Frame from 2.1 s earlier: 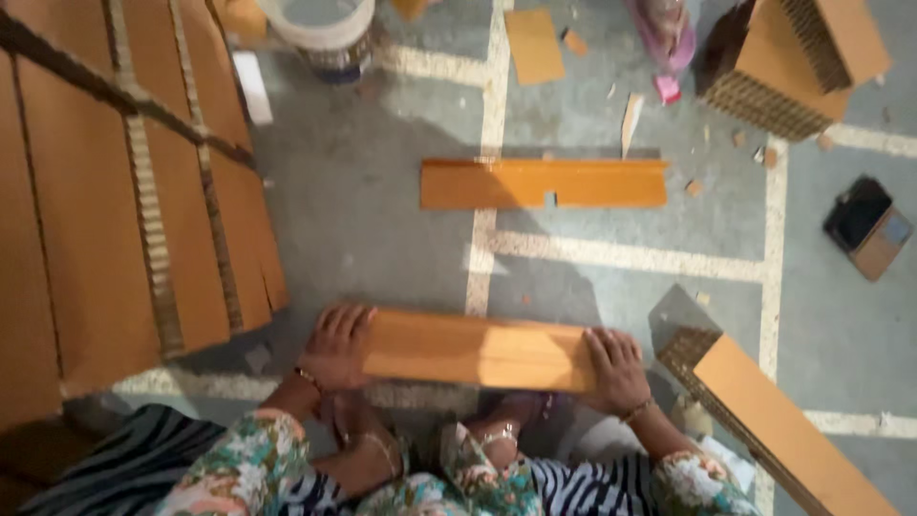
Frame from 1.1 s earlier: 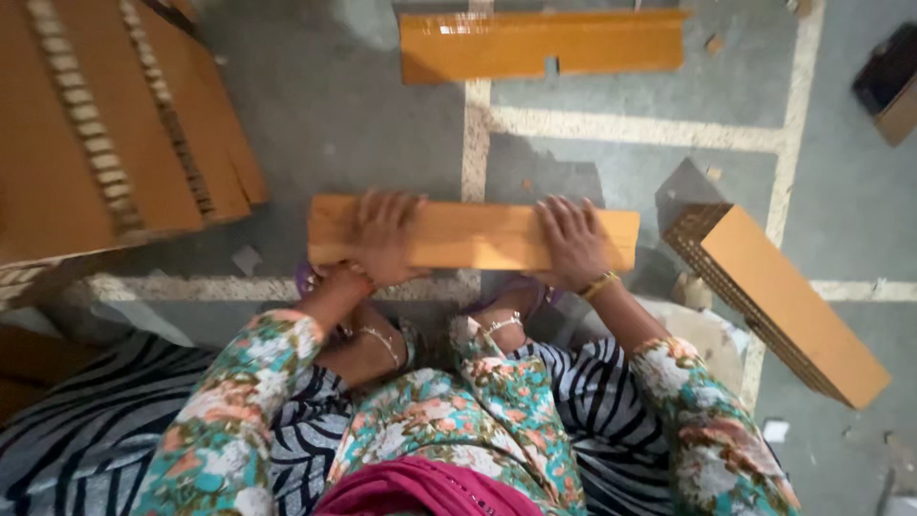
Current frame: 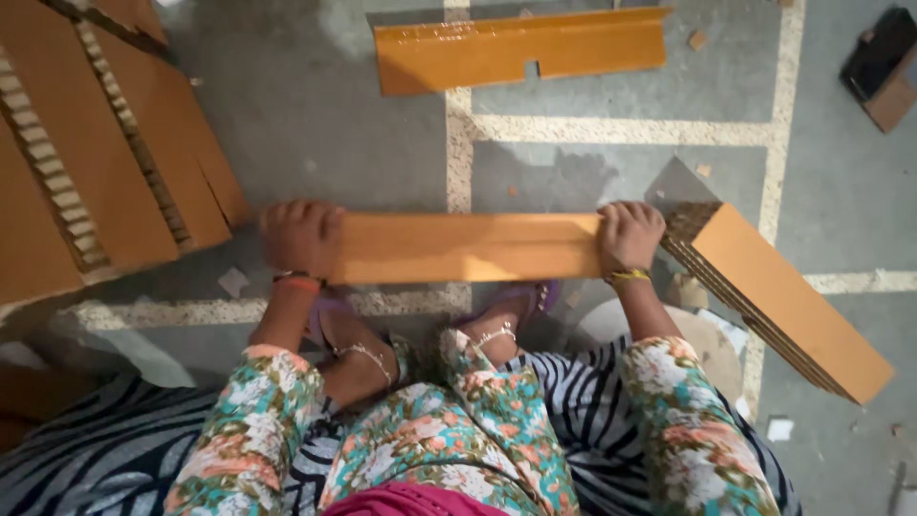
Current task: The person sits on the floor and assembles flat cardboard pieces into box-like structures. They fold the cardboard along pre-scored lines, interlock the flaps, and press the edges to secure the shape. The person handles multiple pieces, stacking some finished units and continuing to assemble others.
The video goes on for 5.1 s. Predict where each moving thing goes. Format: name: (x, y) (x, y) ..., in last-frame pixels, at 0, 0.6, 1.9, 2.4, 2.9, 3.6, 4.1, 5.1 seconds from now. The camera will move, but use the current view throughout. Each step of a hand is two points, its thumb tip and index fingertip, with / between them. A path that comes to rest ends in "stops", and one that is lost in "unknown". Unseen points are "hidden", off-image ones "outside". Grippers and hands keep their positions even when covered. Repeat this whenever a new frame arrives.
left hand: (339, 210)/(328, 212) (296, 196)/(305, 210) (459, 232)/(439, 203) (331, 204)/(324, 201) (327, 202)/(316, 205) (388, 230)/(374, 209) (424, 223)/(409, 201) (318, 199)/(313, 203)
right hand: (608, 210)/(602, 211) (637, 201)/(614, 210) (447, 229)/(447, 205) (586, 215)/(585, 209) (599, 209)/(590, 210) (464, 223)/(476, 217) (426, 226)/(427, 204) (588, 197)/(583, 205)

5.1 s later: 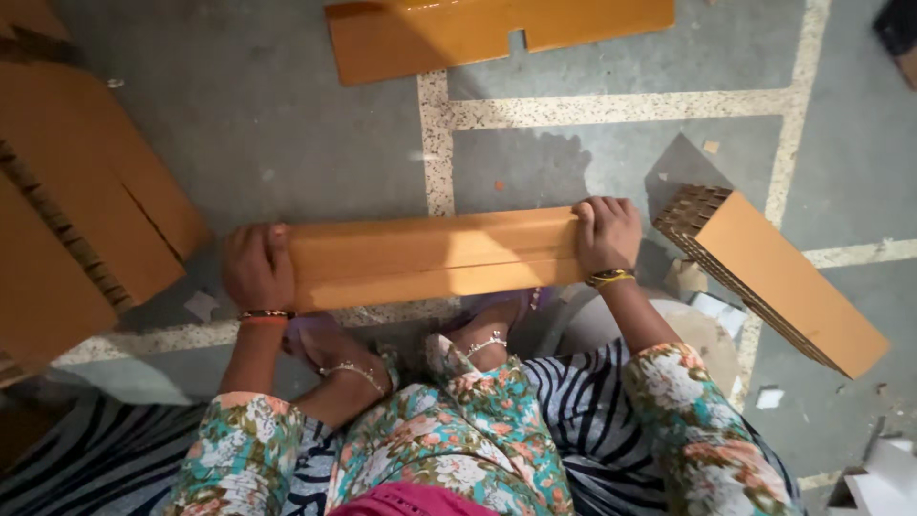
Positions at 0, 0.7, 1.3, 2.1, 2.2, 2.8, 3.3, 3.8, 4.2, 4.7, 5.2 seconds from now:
left hand: (280, 229)/(277, 230) (341, 233)/(330, 228) (409, 249)/(396, 222) (260, 219)/(261, 218) (248, 219)/(260, 223) (272, 223)/(265, 222) (459, 252)/(431, 215) (461, 249)/(434, 213) (319, 227)/(311, 220) (259, 217)/(262, 220) (327, 235)/(308, 220)
right hand: (583, 204)/(578, 210) (454, 237)/(469, 218) (400, 249)/(409, 221) (605, 212)/(596, 208) (621, 204)/(606, 204) (608, 206)/(605, 205) (444, 228)/(444, 213) (447, 223)/(445, 214) (539, 214)/(536, 200) (613, 195)/(597, 204) (559, 215)/(563, 204)

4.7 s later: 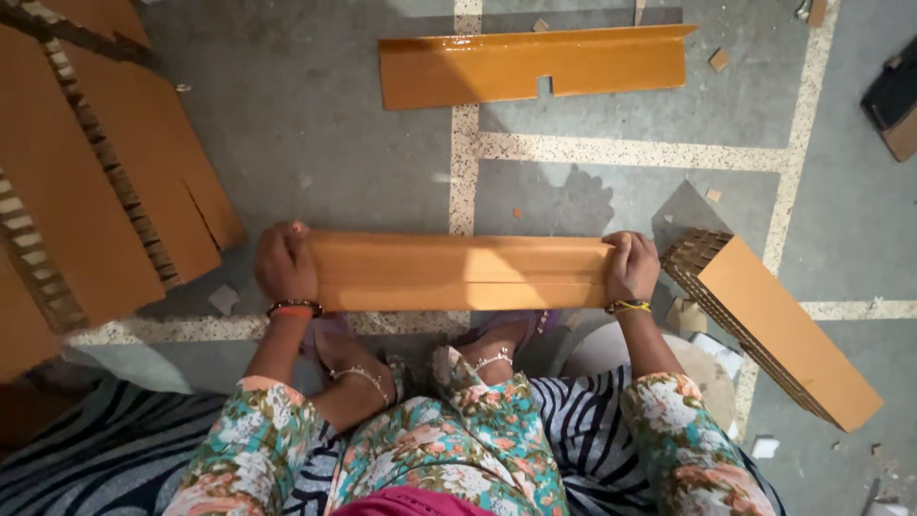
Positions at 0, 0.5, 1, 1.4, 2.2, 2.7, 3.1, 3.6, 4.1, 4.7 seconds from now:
left hand: (297, 226)/(298, 228) (358, 247)/(343, 232) (458, 261)/(442, 236) (456, 259)/(442, 238) (331, 240)/(329, 239) (341, 239)/(330, 241) (468, 268)/(450, 242) (468, 260)/(455, 236) (360, 252)/(353, 231) (306, 252)/(314, 238)
right hand: (624, 234)/(608, 242) (573, 249)/(577, 239) (453, 258)/(453, 234) (450, 260)/(451, 242) (603, 243)/(595, 241) (600, 247)/(596, 246) (462, 262)/(466, 239) (463, 258)/(468, 240) (540, 258)/(543, 243) (599, 255)/(595, 245)

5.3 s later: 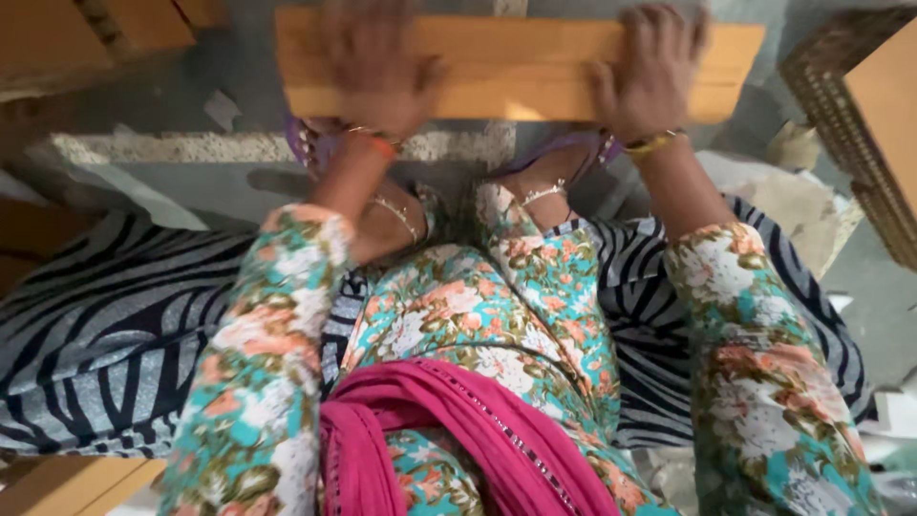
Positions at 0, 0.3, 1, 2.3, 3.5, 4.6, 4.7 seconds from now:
left hand: (443, 62)/(405, 1) (534, 57)/(510, 10) (480, 51)/(472, 16) (497, 68)/(473, 17) (331, 15)/(327, 10) (502, 45)/(485, 6) (514, 32)/(500, 7)
right hand: (597, 69)/(628, 25) (518, 57)/(533, 10) (534, 61)/(547, 19) (516, 54)/(533, 32) (694, 23)/(692, 17) (518, 38)/(527, 13) (508, 29)/(515, 8)

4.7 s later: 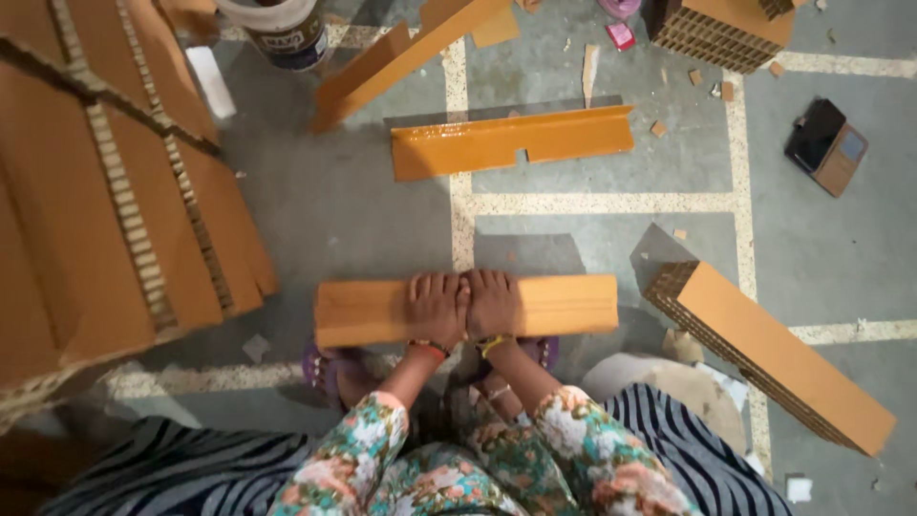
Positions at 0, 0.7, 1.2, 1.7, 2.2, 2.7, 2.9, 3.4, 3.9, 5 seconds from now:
long notched honeycomb cardboard beam: (467, 308) (469, 310) (468, 314) (473, 304) (478, 290) (468, 291) (469, 287) (470, 298) (467, 295) (461, 296)
left hand: (467, 292)/(458, 279) (462, 290)/(454, 279) (320, 288)/(317, 287) (336, 269)/(325, 278) (329, 258)/(328, 270) (319, 249)/(317, 256) (327, 244)/(321, 253) (400, 274)/(386, 268) (473, 271)/(464, 268) (330, 253)/(331, 265)
right hand: (463, 290)/(466, 280) (465, 288)/(466, 277) (606, 275)/(596, 280) (617, 263)/(604, 278) (631, 265)/(632, 276) (619, 269)/(625, 271) (620, 271)/(624, 268) (510, 275)/(512, 265) (474, 267)/(474, 253) (591, 254)/(583, 261)

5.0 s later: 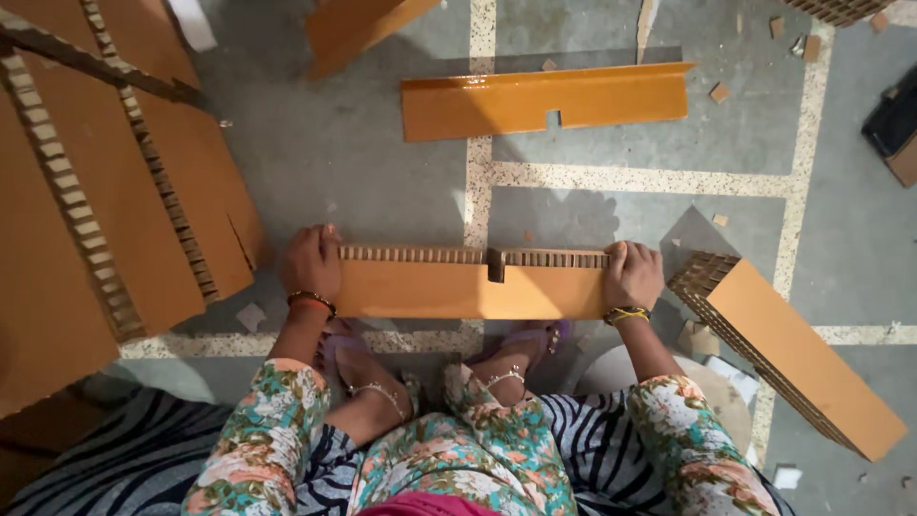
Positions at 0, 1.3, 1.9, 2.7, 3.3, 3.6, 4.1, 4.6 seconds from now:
left hand: (330, 228)/(331, 239) (478, 258)/(471, 253) (346, 233)/(328, 225) (355, 244)/(354, 236) (484, 261)/(480, 246) (485, 258)/(480, 245) (350, 231)/(344, 222) (338, 230)/(335, 233)
right hand: (622, 245)/(611, 251) (486, 249)/(489, 251) (601, 254)/(609, 241) (621, 248)/(620, 250) (489, 253)/(494, 248) (492, 249)/(495, 248) (613, 244)/(609, 234) (651, 239)/(637, 244)

